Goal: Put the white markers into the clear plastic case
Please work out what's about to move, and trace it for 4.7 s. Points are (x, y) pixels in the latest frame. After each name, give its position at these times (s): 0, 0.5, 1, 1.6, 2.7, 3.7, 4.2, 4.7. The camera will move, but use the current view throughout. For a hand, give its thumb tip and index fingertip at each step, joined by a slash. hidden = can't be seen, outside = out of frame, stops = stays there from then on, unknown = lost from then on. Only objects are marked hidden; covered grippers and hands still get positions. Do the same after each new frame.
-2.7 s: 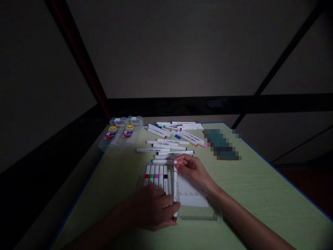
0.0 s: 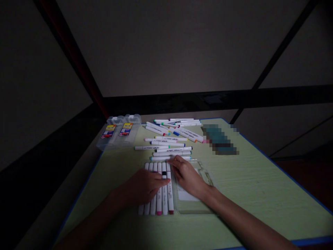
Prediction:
white marker with red end: (191, 133) (191, 133) (191, 133) (191, 133) (191, 133) (190, 135) (191, 136) (185, 160)
left hand: (158, 186)/(169, 182) (160, 186)/(171, 181) (160, 186)/(171, 181) (160, 186)/(171, 182) (166, 182)/(166, 185) (168, 134)/(170, 136) (160, 135)/(164, 136) (167, 143)/(168, 138)
right hand: (175, 169)/(165, 167) (175, 170)/(166, 170) (174, 170)/(167, 171) (173, 172)/(166, 170) (172, 173)/(165, 170) (205, 140)/(205, 141) (210, 144)/(208, 143) (202, 172)/(200, 169)

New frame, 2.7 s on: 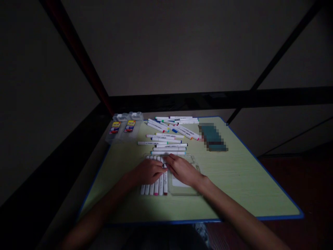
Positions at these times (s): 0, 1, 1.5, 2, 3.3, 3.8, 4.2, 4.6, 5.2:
white marker with red end: (189, 131) (188, 132) (187, 134) (179, 156) (175, 176) stops
left hand: (163, 172)/(164, 175) (166, 133)/(168, 134) (159, 134)/(163, 135) (164, 141)/(166, 137) (174, 156)/(174, 151) (174, 155)/(174, 153) stops
right hand: (169, 165)/(163, 162) (200, 138)/(201, 138) (204, 142)/(203, 140) (192, 165)/(191, 163) (173, 203)/(169, 189) (173, 200)/(168, 185) (172, 201)/(167, 185) (174, 199)/(170, 184) (173, 199)/(171, 185)

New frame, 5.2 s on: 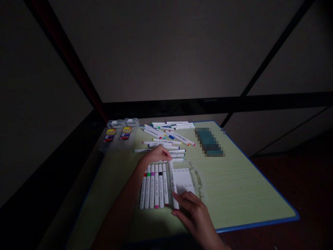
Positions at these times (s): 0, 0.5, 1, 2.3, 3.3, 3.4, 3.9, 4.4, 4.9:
white marker with red end: (173, 184) (173, 183) (174, 184) (173, 184) (175, 181) (176, 178) (177, 167) (177, 156) (172, 150)
left hand: (171, 161)/(171, 161) (170, 161)/(171, 161) (170, 160)/(171, 161) (171, 160)/(172, 161) (172, 155)/(169, 158) (170, 153)/(167, 156) (165, 144)/(164, 149) (159, 139)/(158, 144) (153, 138)/(153, 143)
right hand: (174, 211)/(171, 195) (174, 211)/(171, 194) (174, 209)/(171, 194) (175, 209)/(170, 194) (178, 208)/(175, 190) (181, 206)/(179, 189) (190, 191)/(189, 184) (191, 173)/(191, 170) (189, 160)/(191, 157)

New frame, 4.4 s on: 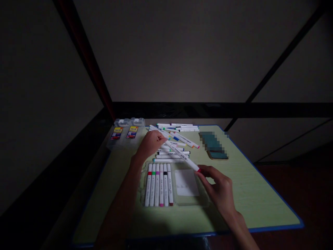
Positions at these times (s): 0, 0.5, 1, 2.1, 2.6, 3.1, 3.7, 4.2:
white marker with red end: (183, 156) (178, 150) (175, 150) (174, 153) stops
left hand: (166, 139)/(165, 143) (160, 137)/(159, 142) (158, 142)/(157, 147) (159, 149)/(159, 151) (160, 152)/(159, 153) (159, 154)/(159, 153) stops
right hand: (197, 173)/(196, 170) (194, 160)/(197, 158) (192, 157)/(192, 154) (190, 158)/(189, 152) (190, 159)/(189, 153) stops

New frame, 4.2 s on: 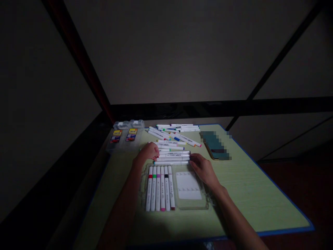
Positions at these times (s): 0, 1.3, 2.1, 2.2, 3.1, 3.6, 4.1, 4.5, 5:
white marker with pink end: (189, 140) (188, 140) (190, 137) (191, 137) (187, 157) (184, 162) (181, 170) (182, 183) (181, 188)
left hand: (158, 156)/(159, 156) (160, 150)/(160, 152) (161, 150)/(161, 152) (161, 150)/(161, 152) (171, 147)/(171, 142) (173, 147)/(170, 143) (175, 152)/(174, 150) (178, 159)/(180, 159) (177, 164)/(179, 164)
right hand: (192, 162)/(190, 156) (200, 146)/(200, 145) (203, 144)/(203, 144) (204, 145)/(203, 144) (202, 165)/(201, 166) (195, 176)/(194, 174) (189, 193)/(184, 179) (184, 214)/(178, 197) (181, 223)/(177, 203)

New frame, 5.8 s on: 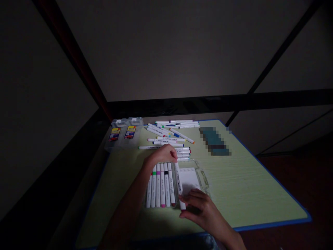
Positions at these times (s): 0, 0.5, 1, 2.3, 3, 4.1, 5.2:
white marker with pink end: (180, 184) (179, 184) (180, 184) (180, 185) (180, 184) (183, 141) (181, 142)
left hand: (175, 162)/(177, 161) (175, 163)/(176, 162) (176, 163)/(177, 162) (176, 162)/(177, 162) (177, 158)/(178, 160) (167, 138)/(165, 135) (166, 141)/(166, 139)
right hand: (179, 218)/(177, 201) (180, 217)/(178, 202) (180, 217)/(178, 202) (181, 222)/(177, 202) (181, 217)/(177, 200) (201, 150)/(202, 147) (197, 151)/(197, 145)

